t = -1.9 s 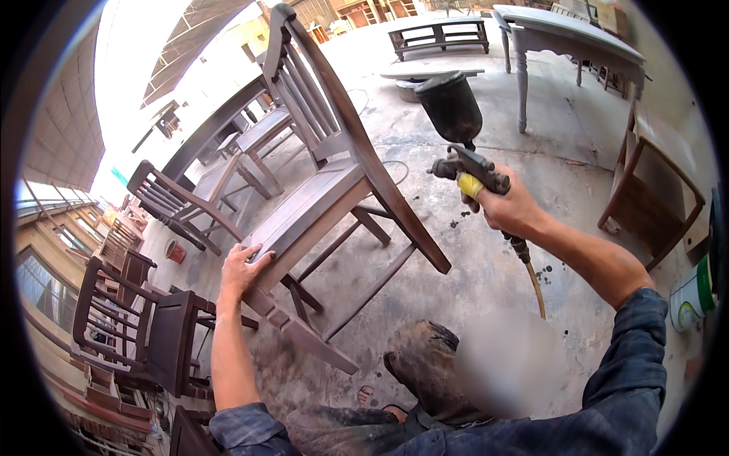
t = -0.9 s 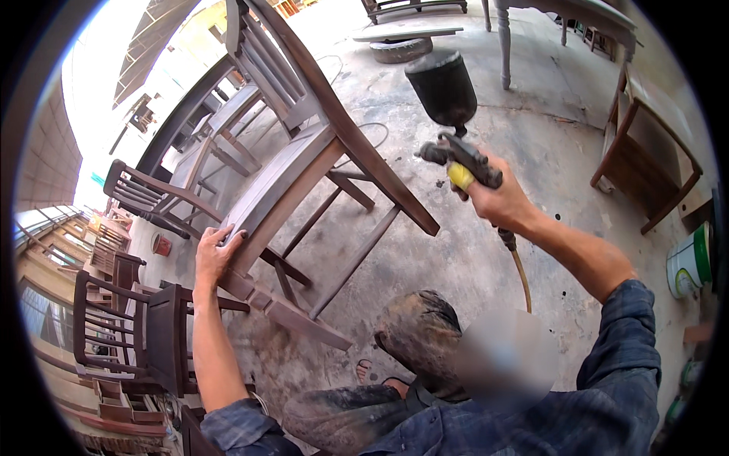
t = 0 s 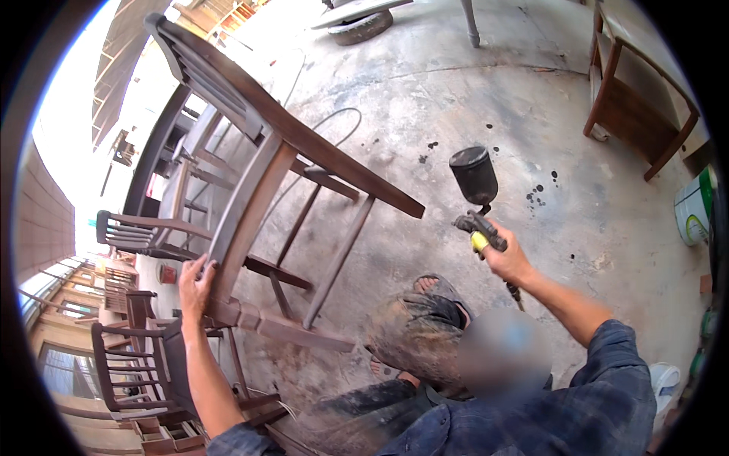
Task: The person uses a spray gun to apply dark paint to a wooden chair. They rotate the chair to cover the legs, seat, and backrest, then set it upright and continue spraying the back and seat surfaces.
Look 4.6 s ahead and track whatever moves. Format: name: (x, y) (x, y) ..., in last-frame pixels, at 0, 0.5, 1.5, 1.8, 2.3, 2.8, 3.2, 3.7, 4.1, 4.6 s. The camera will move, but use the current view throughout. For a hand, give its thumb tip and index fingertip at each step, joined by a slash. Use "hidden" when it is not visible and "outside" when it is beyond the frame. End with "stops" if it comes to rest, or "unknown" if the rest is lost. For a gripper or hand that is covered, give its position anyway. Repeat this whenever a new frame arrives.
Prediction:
wooden slat-back chair: (256, 194) (257, 200) (263, 210) (258, 216) (259, 214) (259, 216) (256, 220) (255, 221) (258, 218) (255, 211)
spray gun with black cup: (480, 212) (462, 196) (424, 179) (413, 211) (374, 293) (411, 185) (384, 223) (362, 311) (370, 323) (395, 272)
left hand: (211, 267)/(204, 256) (221, 270)/(206, 255) (240, 259)/(223, 248) (237, 259)/(221, 250) (239, 258)/(222, 246) (242, 264)/(223, 253) (247, 259)/(227, 247) (243, 257)/(224, 246) (237, 257)/(221, 248) (232, 259)/(218, 248)
right hand: (474, 241)/(469, 220) (465, 234)/(456, 205) (437, 215)/(424, 201) (424, 245)/(412, 229) (399, 328)/(378, 306) (423, 221)/(413, 206) (400, 259)/(387, 243) (389, 342)/(364, 322) (394, 354)/(368, 329) (408, 312)/(394, 283)

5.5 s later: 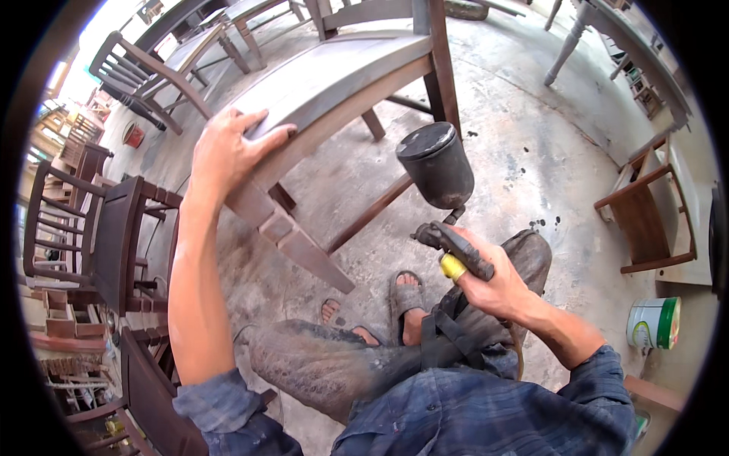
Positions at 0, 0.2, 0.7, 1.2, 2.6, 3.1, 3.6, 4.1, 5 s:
wooden slat-back chair: (342, 93) (350, 89) (339, 83) (333, 75) (330, 85) (320, 83) (333, 83) (324, 78) (323, 80)
spray gun with black cup: (449, 221) (501, 183) (515, 141) (525, 118) (477, 164) (406, 197) (525, 126) (496, 134) (465, 157)
left hand: (285, 134)/(261, 114) (287, 133)/(263, 115) (275, 125)/(257, 113) (268, 125)/(254, 112) (270, 118)/(258, 110) (269, 121)/(256, 112) (261, 125)/(255, 113) stops
right hand: (451, 265)/(439, 228) (490, 224)/(486, 192) (502, 182)/(500, 149) (509, 163)/(509, 124) (463, 223)/(461, 173) (410, 261)/(399, 206) (508, 159)/(504, 128) (486, 183)/(479, 143) (462, 212)/(455, 165)

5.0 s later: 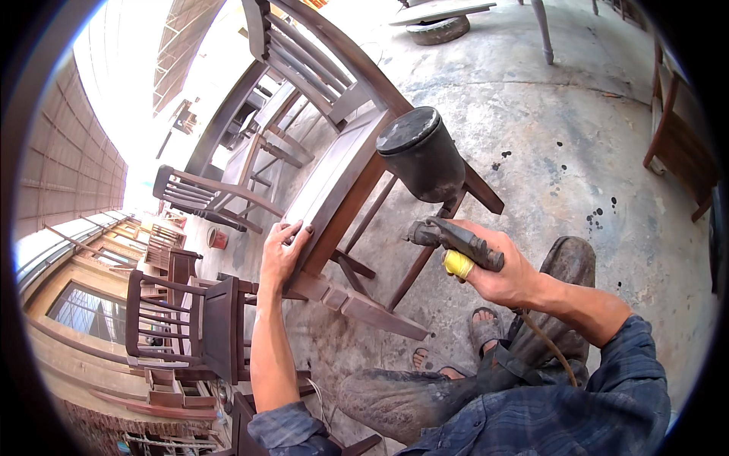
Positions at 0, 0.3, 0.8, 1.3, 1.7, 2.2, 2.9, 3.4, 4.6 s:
spray gun with black cup: (440, 217) (467, 189) (470, 176) (467, 141) (466, 134) (441, 176) (465, 146) (408, 250) (428, 240)
right hand: (449, 262)/(436, 226) (466, 233)/(457, 197) (469, 221)/(458, 186) (462, 179)/(452, 152) (461, 172)/(451, 143) (444, 218)/(431, 189) (459, 184)/(451, 159) (421, 294)/(405, 256) (436, 285)/(423, 248)

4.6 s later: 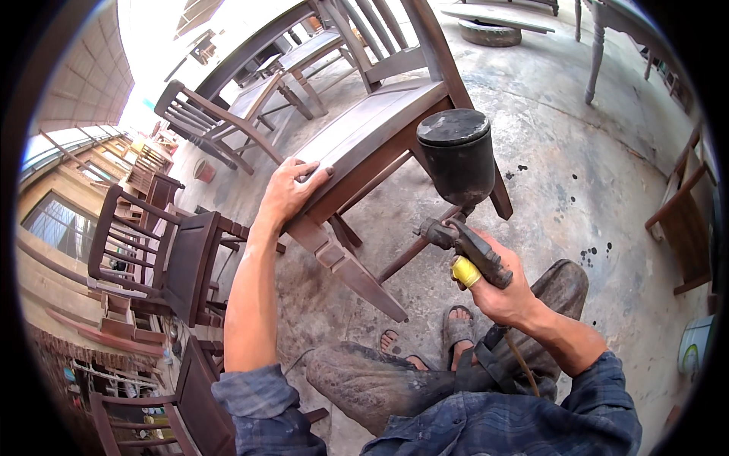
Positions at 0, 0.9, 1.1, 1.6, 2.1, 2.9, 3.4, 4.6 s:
wooden slat-back chair: (376, 135) (362, 141) (368, 140) (374, 135) (343, 138) (368, 145) (363, 135) (355, 141)
spray gun with black cup: (460, 219) (419, 243) (425, 239) (409, 270) (383, 260) (435, 287) (457, 317) (360, 247)
left hand: (328, 174)/(316, 164) (331, 174)/(320, 165) (332, 173)/(322, 166) (334, 165)/(330, 157) (330, 170)/(326, 158) (332, 165)/(331, 157) (321, 154)/(319, 149) (339, 147)/(334, 142)
right hand: (457, 266)/(452, 226) (424, 294)/(413, 247) (426, 291)/(417, 249) (422, 320)/(400, 282) (395, 310)/(372, 269) (442, 330)/(428, 297) (465, 355)/(453, 328) (375, 303)/(355, 258)

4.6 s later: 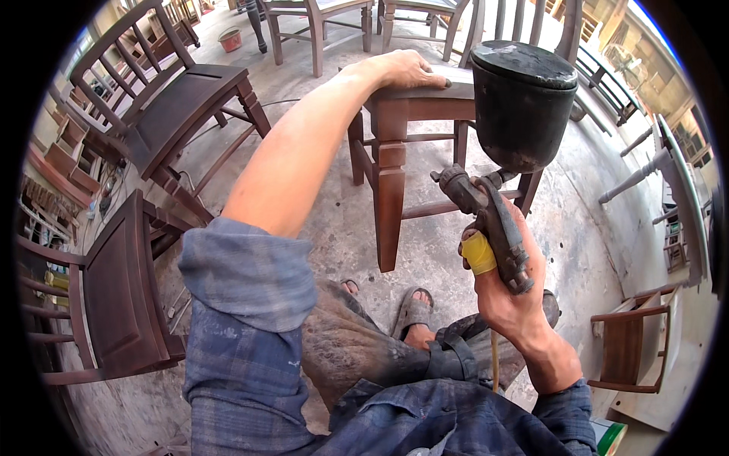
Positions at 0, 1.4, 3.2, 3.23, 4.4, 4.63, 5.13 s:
spray gun with black cup: (496, 182) (499, 182) (489, 222) (485, 227) (448, 294) (450, 299) (496, 231)
left hand: (445, 86)/(430, 79) (437, 84)/(426, 80) (437, 78)/(424, 72) (436, 78)/(422, 72) (432, 68)/(418, 67) stops
right hand: (472, 243)/(478, 189) (472, 239)/(483, 186) (472, 274)/(475, 230) (471, 277)/(474, 233) (445, 332)/(442, 301) (447, 335)/(444, 302) (478, 283)/(481, 240)

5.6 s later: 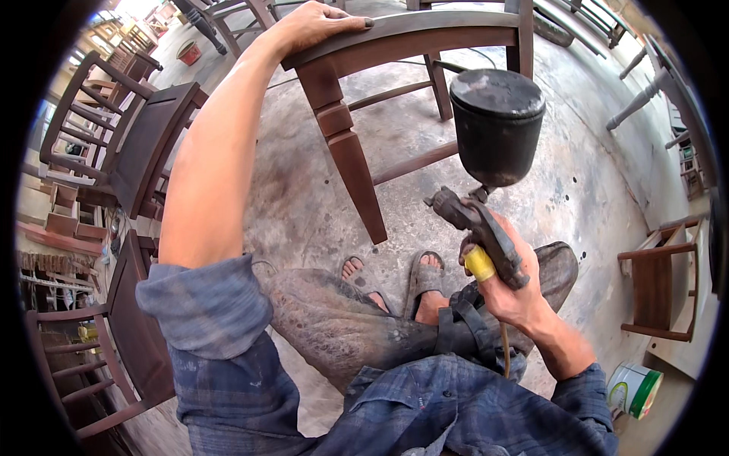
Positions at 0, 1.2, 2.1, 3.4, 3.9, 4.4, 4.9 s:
wooden slat-back chair: (416, 36) (420, 37) (419, 43) (438, 114) (433, 107) stops
spray gun with black cup: (481, 197) (463, 216) (539, 149) (552, 238) (534, 244) (521, 242) (520, 239)
left hand: (367, 23)/(357, 25) (370, 40)/(362, 35) (359, 42)/(351, 38) (400, 191)/(398, 148) (317, 281)/(302, 249) (317, 290)/(304, 268) (316, 295)/(304, 272)
right hand: (468, 259)/(467, 212) (454, 268)/(452, 223) (517, 195)/(518, 157) (529, 261)/(537, 240) (514, 269)/(521, 246) (503, 270)/(508, 248) (500, 270)/(507, 244)

